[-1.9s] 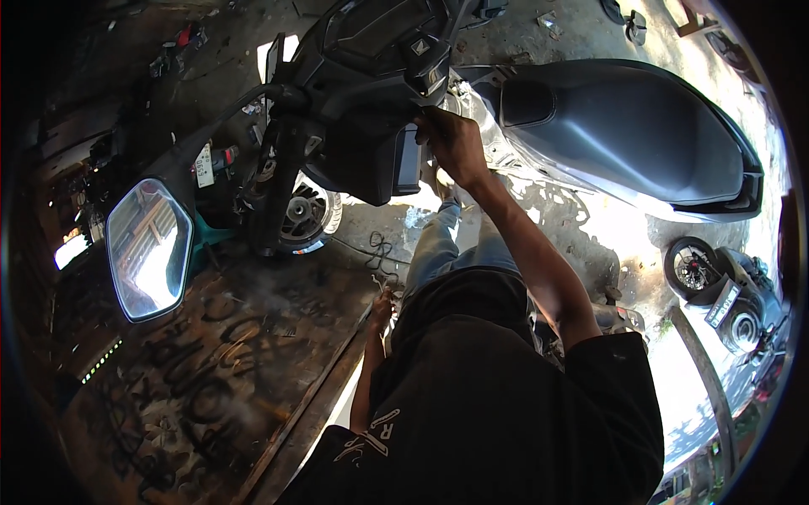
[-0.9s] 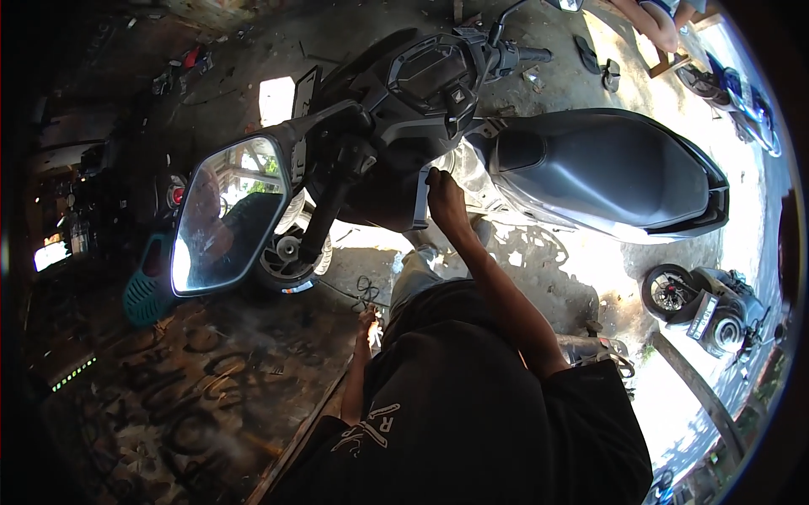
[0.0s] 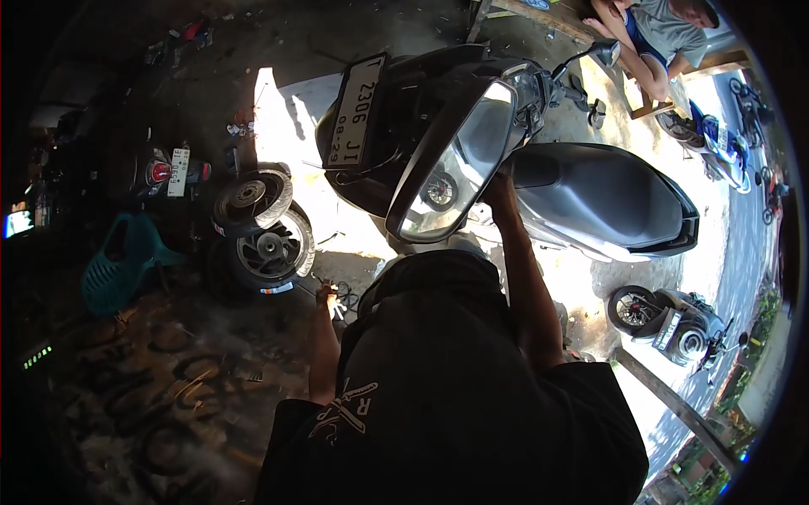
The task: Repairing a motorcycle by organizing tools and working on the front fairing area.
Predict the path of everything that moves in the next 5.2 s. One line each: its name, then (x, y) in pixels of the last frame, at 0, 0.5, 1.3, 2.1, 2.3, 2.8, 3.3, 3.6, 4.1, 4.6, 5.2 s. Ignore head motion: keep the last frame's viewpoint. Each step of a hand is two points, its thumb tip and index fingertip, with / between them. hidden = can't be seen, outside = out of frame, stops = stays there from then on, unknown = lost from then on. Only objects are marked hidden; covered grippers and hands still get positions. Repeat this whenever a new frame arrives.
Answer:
bunch of small metal tools: (332, 299) (367, 309) (371, 313) (363, 311) (356, 310) (363, 296) (358, 308) (350, 311) (339, 307) (341, 307) (389, 322)
left hand: (328, 281)/(333, 286) (363, 301)/(366, 305) (366, 297)/(372, 302) (360, 305)/(364, 306) (355, 296)/(360, 298) (362, 286)/(369, 294) (358, 295)/(368, 306) (348, 301)/(352, 309) (338, 295)/(340, 299) (339, 283)/(344, 293) (383, 303)/(390, 311)
right hand: (480, 168)/(476, 177) (473, 181)/(471, 174) (473, 162)/(466, 162) (468, 179)/(472, 166) (474, 174)/(475, 164) (494, 169)/(496, 163) (484, 172)/(485, 166) (490, 170)/(495, 163) (510, 173)/(502, 179) (516, 166)/(499, 170) (500, 166)/(482, 168)

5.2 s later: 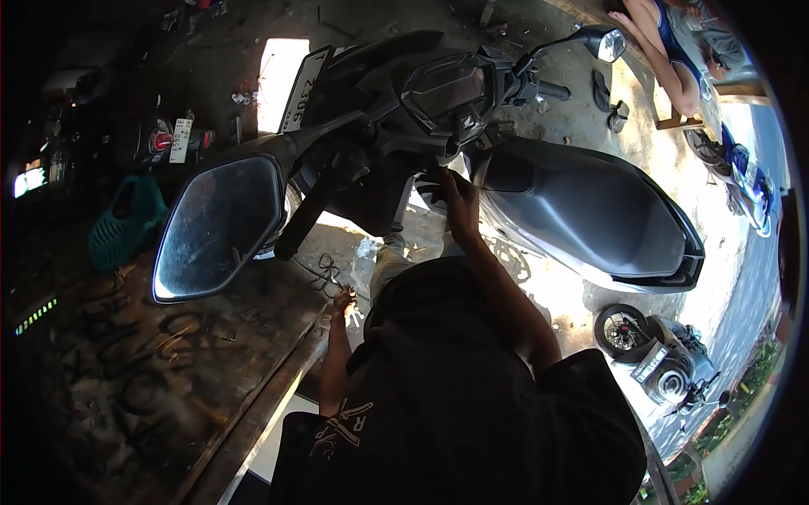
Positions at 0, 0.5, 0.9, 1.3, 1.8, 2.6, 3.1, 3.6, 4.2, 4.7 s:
bunch of small metal tools: (349, 300) (356, 306) (365, 301) (377, 305) (379, 292) (359, 249) (262, 173) (268, 154) hidden hidden
left hand: (346, 280)/(352, 289) (352, 284)/(359, 294) (357, 278)/(366, 287) (373, 288)/(380, 296) (373, 280)/(384, 286) (349, 241)/(363, 235) (281, 148)/(273, 151) (267, 147)/(270, 149) (320, 215)/(326, 210) (405, 215)/(416, 222)
right hand: (454, 171)/(439, 170) (457, 175)/(441, 173) (450, 172)/(436, 174) (440, 178)/(435, 173) (449, 187)/(439, 172) (469, 176)/(462, 177) (470, 180)/(463, 178) (454, 195)/(452, 189) (455, 186)/(450, 193) (457, 177)/(451, 183)

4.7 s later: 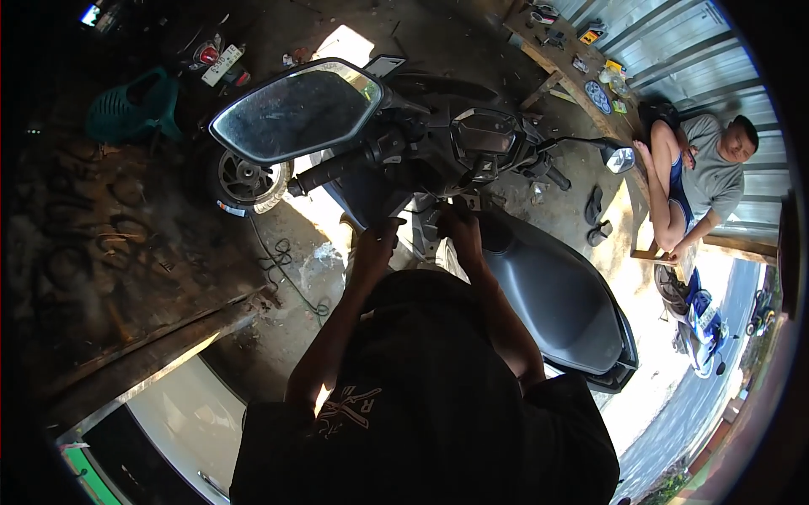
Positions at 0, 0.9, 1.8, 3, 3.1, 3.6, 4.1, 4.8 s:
left hand: (390, 221)/(396, 232) (426, 188)/(426, 192) (427, 190)/(428, 197) (428, 187)/(431, 195) (425, 188)/(431, 196) (428, 190)/(432, 193) (427, 184)/(431, 190) (429, 182)/(434, 191)
right hand: (446, 208)/(438, 212) (438, 211)/(438, 209) (449, 207)/(437, 214) (448, 200)/(442, 213) (443, 200)/(445, 207) (442, 201)/(444, 208) (440, 196)/(445, 204) (451, 192)/(444, 200)

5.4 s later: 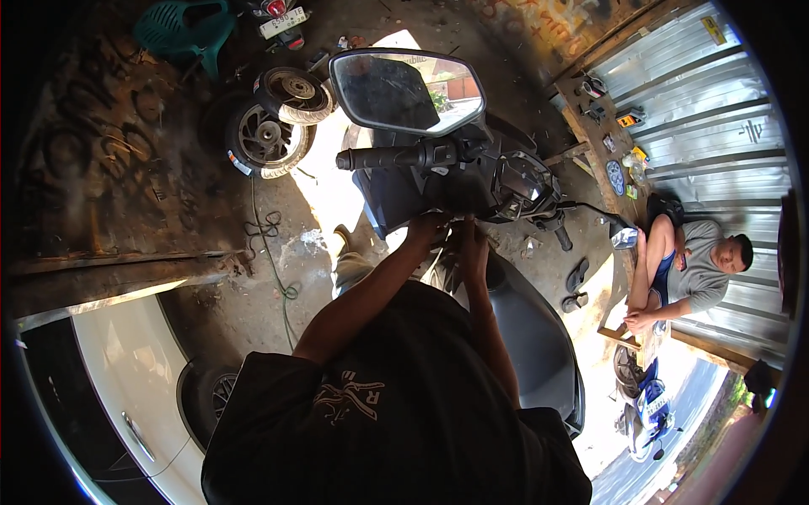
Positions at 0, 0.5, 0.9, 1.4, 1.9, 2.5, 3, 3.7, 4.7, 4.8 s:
scooter key with black head: hidden hidden hidden hidden hidden hidden hidden (461, 231) (528, 319) (530, 320)
left hand: (446, 214)/(447, 215) (446, 212)/(448, 217) (446, 216)/(450, 218) (443, 208)/(452, 214) (440, 200)/(449, 207) (444, 195)/(456, 195) (430, 217)/(426, 211) (431, 203)/(428, 202) (411, 243)/(407, 237) (415, 241)/(411, 233)
right hand: (462, 220)/(459, 223) (457, 225)/(458, 225) (453, 225)/(455, 227) (454, 226)/(452, 224) (454, 224)/(450, 221) (445, 231)/(444, 221) (443, 229)/(438, 226) (448, 236)/(444, 231) (524, 321)/(520, 311) (526, 322)/(521, 312)

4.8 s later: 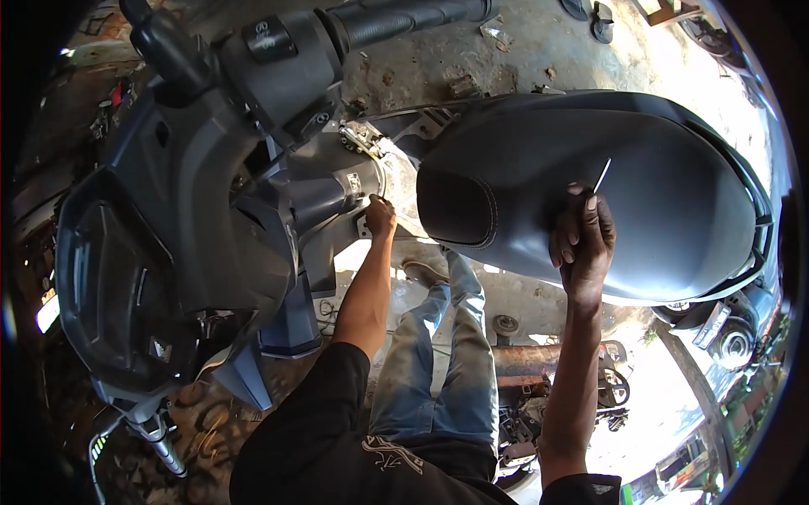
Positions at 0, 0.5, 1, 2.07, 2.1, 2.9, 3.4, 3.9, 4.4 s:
black scooter handlebar with dashboard and mirrors: (149, 278) (149, 278) (132, 280) (245, 311) (244, 310) (237, 281) (248, 281) (264, 275) (274, 265)
scooter key with black head: (598, 184) (577, 166) (528, 157) (224, 137) (213, 135) (210, 161) (220, 157) (243, 144) hidden
left hand: (386, 201)/(374, 201) (299, 362)/(299, 354) (155, 473)/(153, 446) (435, 375)/(429, 366) (436, 374)/(431, 365) (397, 413)/(395, 403) (433, 381)/(436, 372) (453, 361)/(443, 350) (461, 354)/(428, 343)
right hand: (595, 197)/(570, 185) (582, 176)/(559, 168) (533, 155)/(518, 160) (233, 148)/(253, 145) (222, 150)/(243, 145) (202, 166)/(215, 154) (209, 169)/(231, 160) (235, 162)/(254, 156) (217, 171)/(246, 163)

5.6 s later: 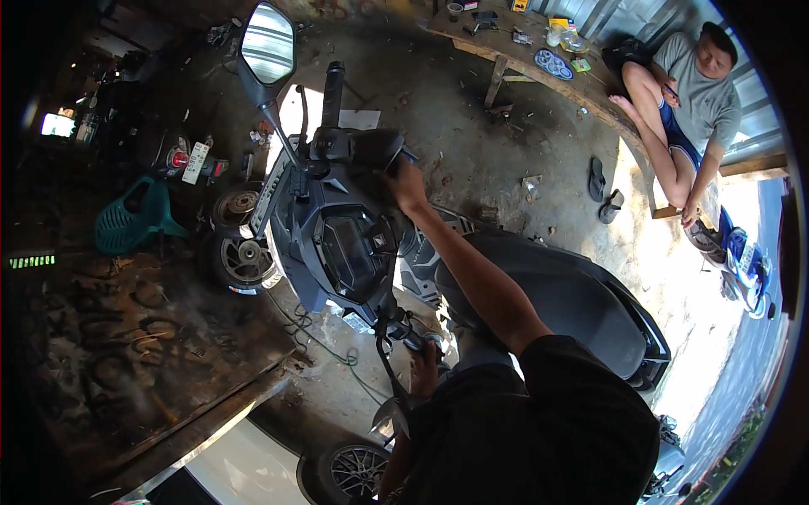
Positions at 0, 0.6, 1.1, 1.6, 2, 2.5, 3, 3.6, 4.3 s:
right hand: (378, 172)/(388, 160) (400, 198)/(399, 193) (399, 197)/(397, 191) (391, 192)/(397, 186) (393, 187)/(393, 198) (406, 199)/(402, 204) (402, 202)/(405, 208) (402, 205)/(406, 211) (394, 209)/(390, 199)

